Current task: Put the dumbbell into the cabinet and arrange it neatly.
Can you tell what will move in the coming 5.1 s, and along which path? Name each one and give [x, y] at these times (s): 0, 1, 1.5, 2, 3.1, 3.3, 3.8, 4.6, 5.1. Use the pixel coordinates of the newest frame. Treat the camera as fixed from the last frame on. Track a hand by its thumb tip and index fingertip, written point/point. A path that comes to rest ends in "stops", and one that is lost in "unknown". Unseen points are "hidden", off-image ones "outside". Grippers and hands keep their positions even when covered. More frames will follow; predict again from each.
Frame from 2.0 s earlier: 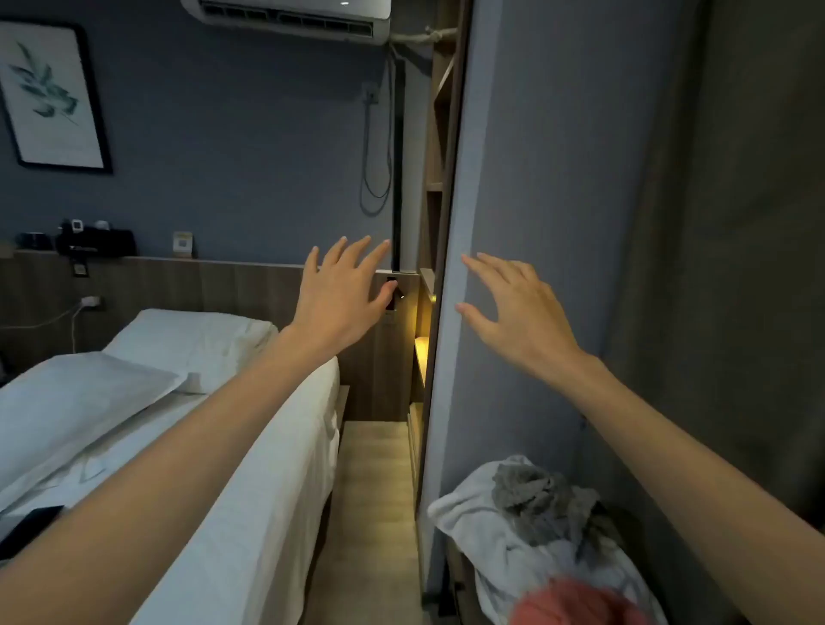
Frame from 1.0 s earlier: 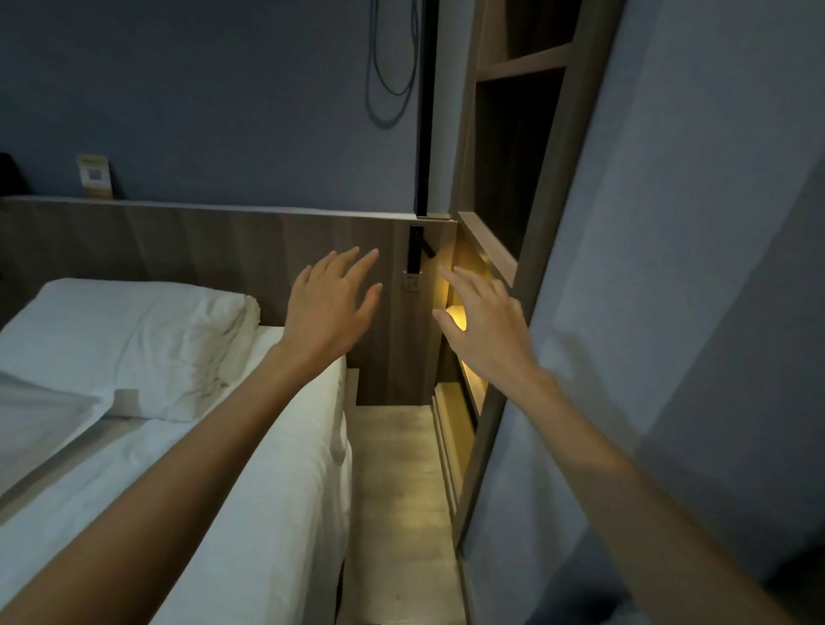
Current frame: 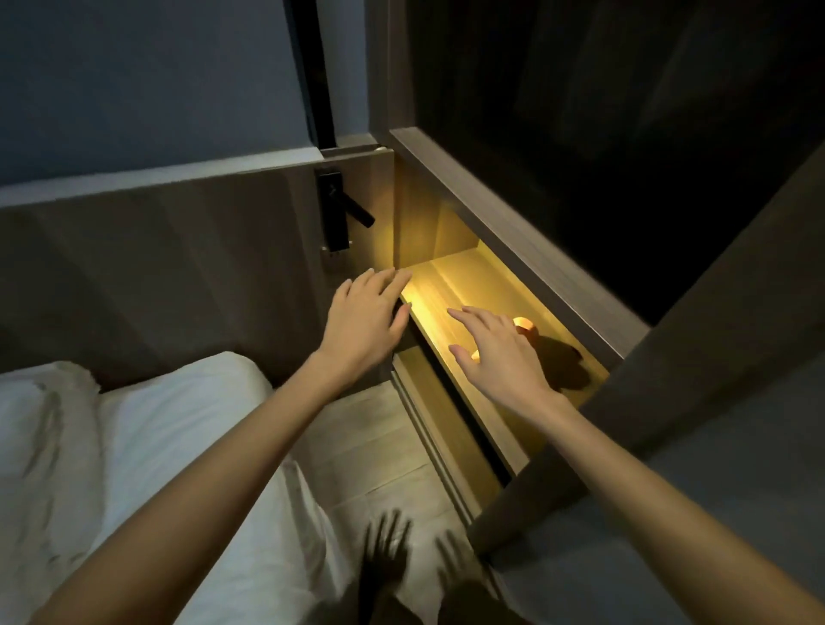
pink dumbbell: hidden hidden [462, 341] [462, 341] [491, 345] [494, 340] [496, 343] [501, 342] [484, 314]
pink dumbbell: [522, 329] [522, 329] [522, 329] [522, 329] [521, 362] [537, 379] [539, 396] stops
left hand: [408, 301]/[408, 263] [440, 273]/[448, 260] [433, 305]/[443, 286] [429, 308]/[439, 290] [483, 365]/[485, 329] [481, 365]/[491, 336] [479, 368]/[495, 351] [520, 335]/[538, 326] [483, 300]/[491, 285]
right hand: [449, 341]/[450, 304] [446, 303]/[458, 285] [440, 327]/[457, 310] [447, 342]/[467, 330] [506, 378]/[525, 378] [530, 382]/[538, 385] [532, 390]/[540, 398] [474, 355]/[480, 355] [482, 337]/[494, 318]

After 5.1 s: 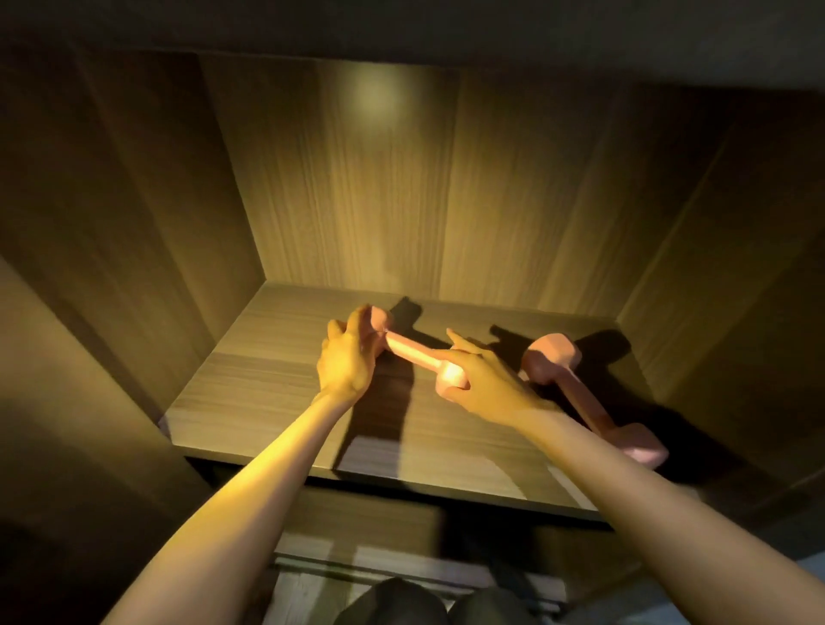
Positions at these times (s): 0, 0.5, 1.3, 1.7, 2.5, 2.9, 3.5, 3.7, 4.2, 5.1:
pink dumbbell: [412, 352] [312, 312] [298, 281] stops
pink dumbbell: [584, 399] [584, 399] [584, 399] [584, 399] [575, 395] [516, 380] [328, 346] [302, 332] [284, 307] [279, 315]
left hand: [380, 335]/[366, 305] [287, 378]/[293, 356] [286, 377]/[294, 357] [297, 378]/[296, 360] [545, 384]/[529, 348] [488, 369]/[468, 334] [295, 351]/[271, 337] [268, 339]/[242, 334] [252, 313]/[232, 324] [313, 343]/[285, 318]
right hand: [446, 386]/[430, 345] [344, 340]/[334, 306] [338, 297]/[321, 270] [387, 314]/[376, 283] [582, 457]/[598, 419] [538, 450]/[539, 380] [362, 385]/[346, 328] [340, 369]/[326, 307] [320, 338]/[314, 284] [378, 352]/[374, 304]

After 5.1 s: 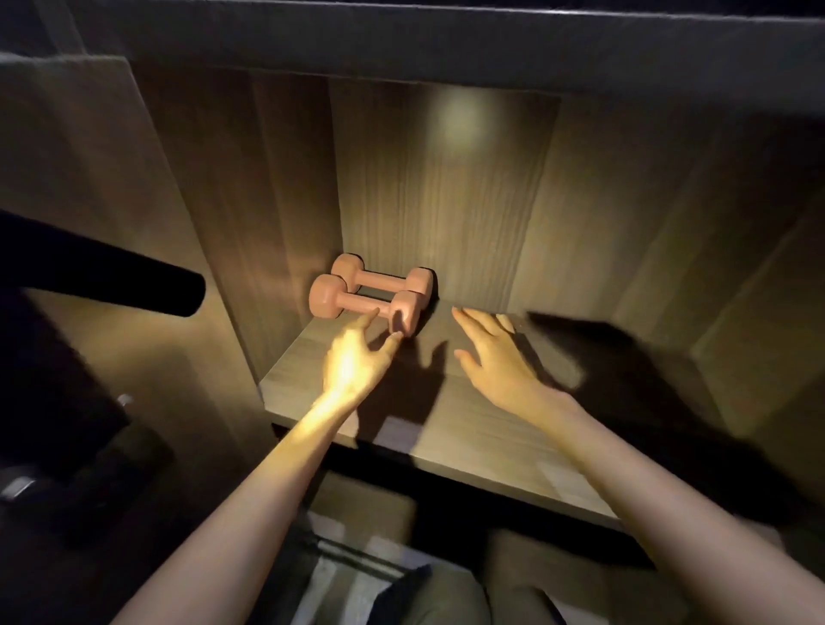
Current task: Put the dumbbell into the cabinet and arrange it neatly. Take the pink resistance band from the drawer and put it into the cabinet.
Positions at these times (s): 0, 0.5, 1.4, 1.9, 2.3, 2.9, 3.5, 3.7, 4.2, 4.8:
left hand: [399, 332]/[374, 309] [606, 477]/[594, 403] outside unknown
right hand: [457, 347]/[456, 303] [717, 554]/[713, 464] outside unknown

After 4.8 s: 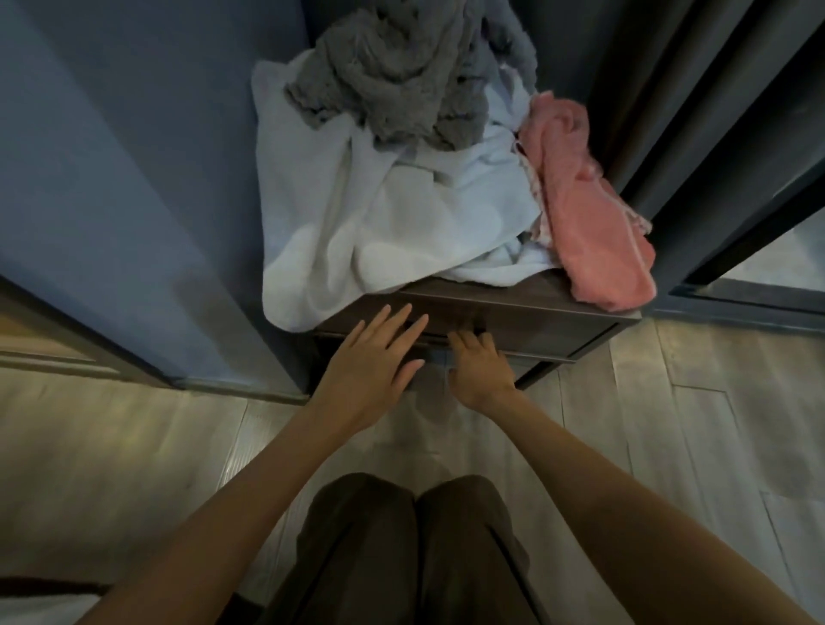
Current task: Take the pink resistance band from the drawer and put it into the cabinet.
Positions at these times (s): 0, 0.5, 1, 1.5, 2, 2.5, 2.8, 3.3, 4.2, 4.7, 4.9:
dark wooden drawer: [454, 330] [448, 354] [443, 416] [441, 455] stops
pink resistance band: hidden [482, 321] [482, 321] [479, 413] [475, 396] [463, 267] [432, 362] [351, 364] [296, 167] hidden hidden
pink resistance band: hidden hidden [445, 500] [445, 500] [445, 500] [445, 500] [445, 500] [465, 418] [496, 202] hidden hidden
left hand: [419, 358]/[420, 313] [402, 353]/[402, 320] [396, 405]/[404, 385] [389, 439]/[397, 424] [418, 446]/[405, 382] [510, 406]/[447, 225] [440, 401]/[450, 359] [366, 341]/[367, 342] [305, 103]/[283, 136] unknown
right hand: [450, 371]/[453, 327] [459, 401]/[450, 361] [484, 419]/[466, 404] [498, 425]/[482, 401] [491, 414]/[490, 395] [540, 345]/[517, 300] [510, 352]/[483, 307] [459, 401]/[466, 389] [523, 206]/[510, 192] unknown

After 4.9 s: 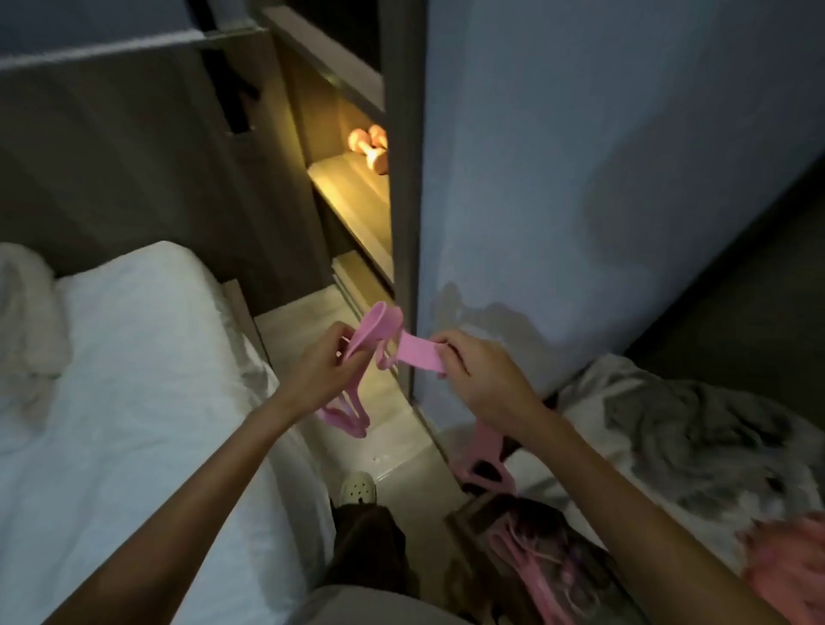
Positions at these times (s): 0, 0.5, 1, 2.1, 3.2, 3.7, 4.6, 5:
pink resistance band: [361, 350] [226, 216] [244, 148] [320, 160] [302, 158] stops
pink resistance band: [425, 354] [292, 235] [306, 175] [341, 185] [335, 175] [301, 172] [290, 161] [285, 158]
left hand: [372, 345]/[366, 341] [247, 225]/[239, 211] [259, 164]/[252, 149] [338, 179]/[349, 172] [343, 198]/[367, 171] [315, 165]/[316, 168] [310, 169]/[316, 176] [306, 170]/[310, 171]
right hand: [440, 344]/[429, 350] [290, 218]/[288, 226] [308, 151]/[310, 151] [353, 174]/[365, 179] [348, 178]/[349, 177] [301, 192]/[327, 180] [298, 169]/[304, 170] [296, 165]/[300, 166]

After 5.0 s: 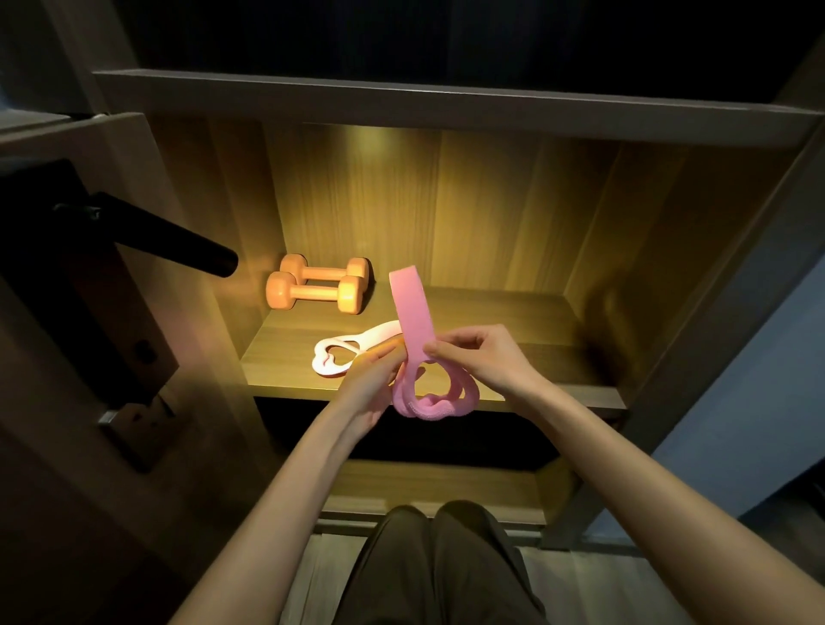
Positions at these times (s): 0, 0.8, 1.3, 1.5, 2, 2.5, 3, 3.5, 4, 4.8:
pink resistance band: [361, 341] [361, 341] [361, 341] [361, 341] [361, 341] [361, 341] [361, 341] [358, 320] [413, 306] [468, 317]
pink resistance band: [419, 341] [410, 353] [384, 339] [371, 332] [325, 299] [306, 312] [310, 315] [313, 317] [314, 320] [316, 327]
left hand: [421, 345]/[426, 341] [403, 328]/[416, 338] [382, 338]/[374, 334] [362, 324]/[355, 319] [309, 301]/[314, 297] [290, 317]/[280, 324] [298, 321]/[259, 323] [319, 340]/[325, 329] [309, 347]/[322, 325] [424, 350]/[427, 352]
right hand: [425, 345]/[423, 344] [415, 341]/[434, 334] [423, 362]/[419, 357] [417, 349]/[411, 342] [373, 299]/[370, 307] [347, 316]/[355, 311] [347, 327]/[364, 316] [380, 363]/[369, 336] [426, 346]/[426, 334] [460, 350]/[451, 312]

